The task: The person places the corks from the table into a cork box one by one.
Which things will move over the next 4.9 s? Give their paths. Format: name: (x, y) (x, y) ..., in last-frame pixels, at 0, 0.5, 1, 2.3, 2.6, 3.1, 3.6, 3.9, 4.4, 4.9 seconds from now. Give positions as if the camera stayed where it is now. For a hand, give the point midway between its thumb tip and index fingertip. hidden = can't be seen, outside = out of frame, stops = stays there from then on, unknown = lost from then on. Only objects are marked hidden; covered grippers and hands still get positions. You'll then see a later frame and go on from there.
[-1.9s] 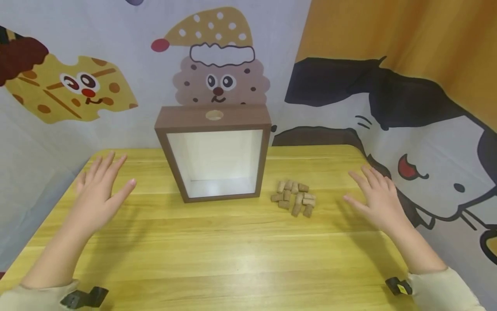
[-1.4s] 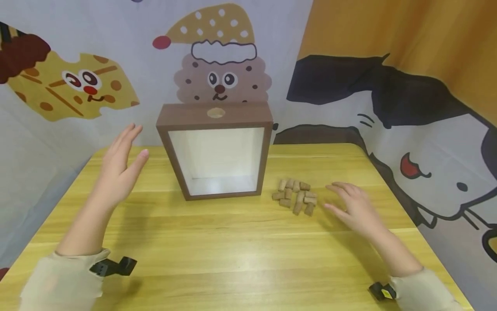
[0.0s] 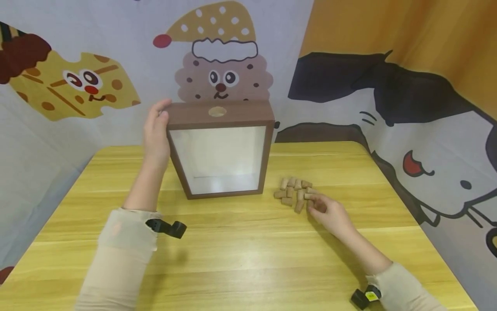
small tan cork: (311, 206) (311, 207) (301, 194) (233, 103) (220, 100) (216, 147) (253, 183) stops
right hand: (310, 203) (313, 207) (305, 193) (235, 102) (220, 100) (215, 107) (232, 118) (256, 144) (282, 185) (289, 202)

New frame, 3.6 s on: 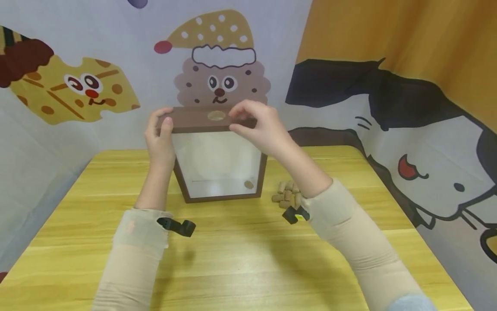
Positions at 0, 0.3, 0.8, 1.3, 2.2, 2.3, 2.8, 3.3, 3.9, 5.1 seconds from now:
small tan cork: (284, 205) (284, 205) (284, 205) (284, 205) (283, 200) (281, 198) (270, 180) (250, 141) (223, 104) (194, 185)
right hand: (231, 121) (254, 146) (280, 188) (287, 205) (284, 200) (282, 198) (272, 180) (252, 140) (225, 101) (227, 112)

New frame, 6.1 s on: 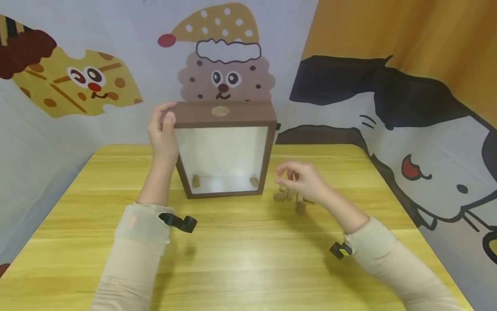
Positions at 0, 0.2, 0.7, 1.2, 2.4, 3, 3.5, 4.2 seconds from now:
small tan cork: (280, 197) (280, 197) (280, 197) (279, 197) (274, 171) (252, 130) (231, 101) (219, 109)
right hand: (278, 177) (281, 186) (283, 195) (281, 198) (275, 173) (254, 129) (232, 99) (220, 106)

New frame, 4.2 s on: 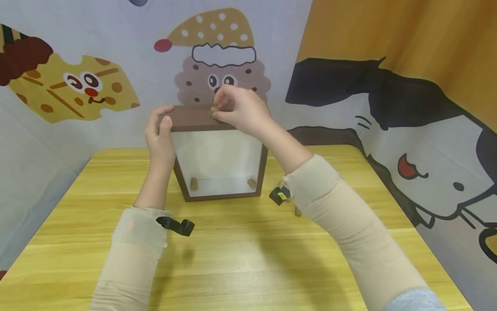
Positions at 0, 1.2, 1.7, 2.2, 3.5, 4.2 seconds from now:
small tan cork: (215, 111) (229, 184) stops
small tan cork: hidden hidden (306, 199) (307, 200) (298, 186) (272, 152)
right hand: (216, 109) (281, 170) (305, 192) (310, 198) (299, 185) (274, 153)

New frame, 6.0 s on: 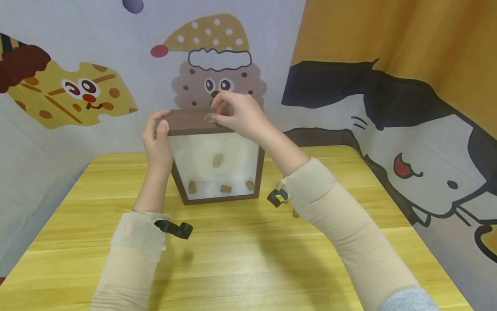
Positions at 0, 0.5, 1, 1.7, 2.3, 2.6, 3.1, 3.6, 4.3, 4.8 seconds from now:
small tan cork: (217, 160) (200, 191) stops
small tan cork: (296, 213) (296, 213) (296, 213) (296, 213) (297, 210) (296, 209) (297, 209) (289, 200) (257, 160) (226, 116)
right hand: (213, 113) (237, 121) (274, 154) (295, 192) (298, 204) (297, 208) (297, 210) (288, 201) (258, 159) (227, 116)

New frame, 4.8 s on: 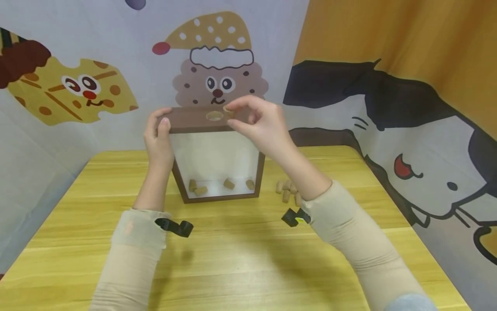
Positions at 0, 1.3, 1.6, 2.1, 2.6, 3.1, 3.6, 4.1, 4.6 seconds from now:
small tan cork: (229, 115) (226, 187) stops
small tan cork: (307, 195) (307, 195) (307, 195) (307, 195) (307, 195) (307, 193) (306, 191) (291, 181) (264, 159)
right hand: (229, 115) (226, 117) (249, 132) (283, 168) (304, 187) (306, 193) (306, 190) (292, 179) (267, 160)

